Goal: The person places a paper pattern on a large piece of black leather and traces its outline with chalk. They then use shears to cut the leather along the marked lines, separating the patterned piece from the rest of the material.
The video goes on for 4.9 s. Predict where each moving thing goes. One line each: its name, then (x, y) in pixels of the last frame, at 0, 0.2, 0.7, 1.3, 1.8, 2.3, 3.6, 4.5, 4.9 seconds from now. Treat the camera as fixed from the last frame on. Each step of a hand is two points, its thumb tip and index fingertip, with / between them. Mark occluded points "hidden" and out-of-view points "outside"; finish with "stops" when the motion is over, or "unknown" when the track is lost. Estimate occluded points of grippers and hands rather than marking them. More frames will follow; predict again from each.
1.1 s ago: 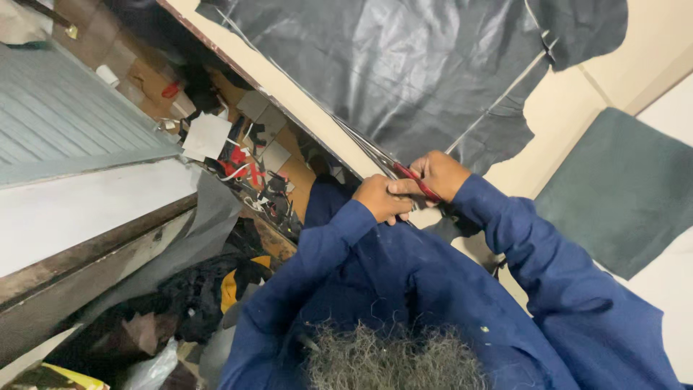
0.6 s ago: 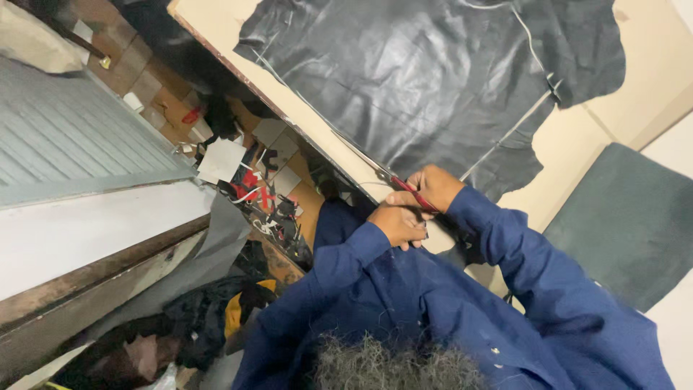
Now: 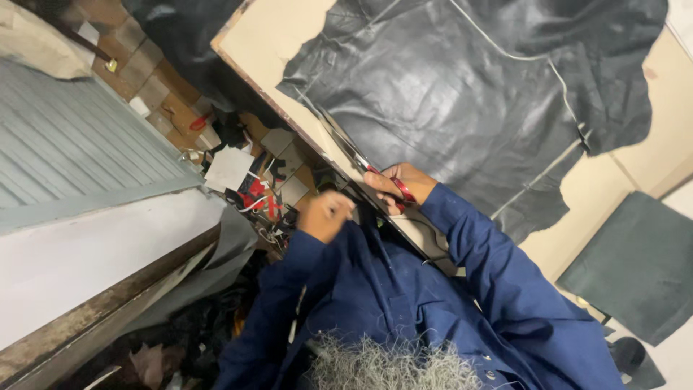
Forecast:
red-handled shears: (364, 167) (369, 169) (379, 170) (380, 168) (367, 153) (358, 182) (280, 134) (282, 124) (286, 123)
large black leather hide: (476, 97) (476, 97) (482, 82) (485, 85) (489, 89) (476, 99) (430, 110) (427, 117) (427, 117)
left hand: (352, 203)/(354, 205) (310, 147)/(306, 138) (327, 109)/(328, 97) (325, 109)/(326, 104) (323, 109)/(323, 103) (308, 96)/(310, 89) (284, 89)/(289, 81) stops
right hand: (368, 176)/(384, 197) (368, 178)/(382, 196) (389, 190)/(393, 205) (379, 189)/(387, 198) (361, 176)/(373, 185) (358, 207)/(370, 215) (257, 147)/(245, 157) (258, 126)/(243, 141) (262, 125)/(242, 147)

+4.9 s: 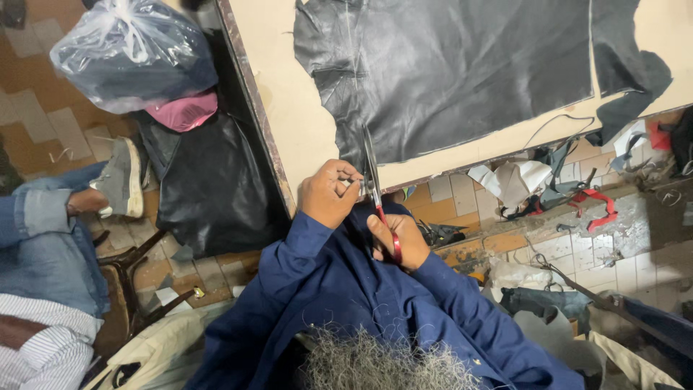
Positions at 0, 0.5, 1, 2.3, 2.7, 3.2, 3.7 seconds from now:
red-handled shears: (375, 193) (373, 158) (367, 119) (371, 104) (624, 64) (643, 53) (680, 105)
large black leather hide: (460, 54) (464, 46) (457, 43) (457, 14) (529, 22) (508, 43) (495, 78)
left hand: (356, 183)/(351, 174) (355, 184)/(350, 175) (353, 189)/(349, 180) (351, 199)/(351, 190) (490, 202)/(504, 177) (529, 178)/(527, 168) (502, 202)/(498, 194)
right hand: (370, 217)/(378, 241) (367, 176)/(365, 196) (364, 136)/(368, 168) (373, 120)/(379, 149) (612, 109)/(643, 95) (648, 94)/(664, 76) outside

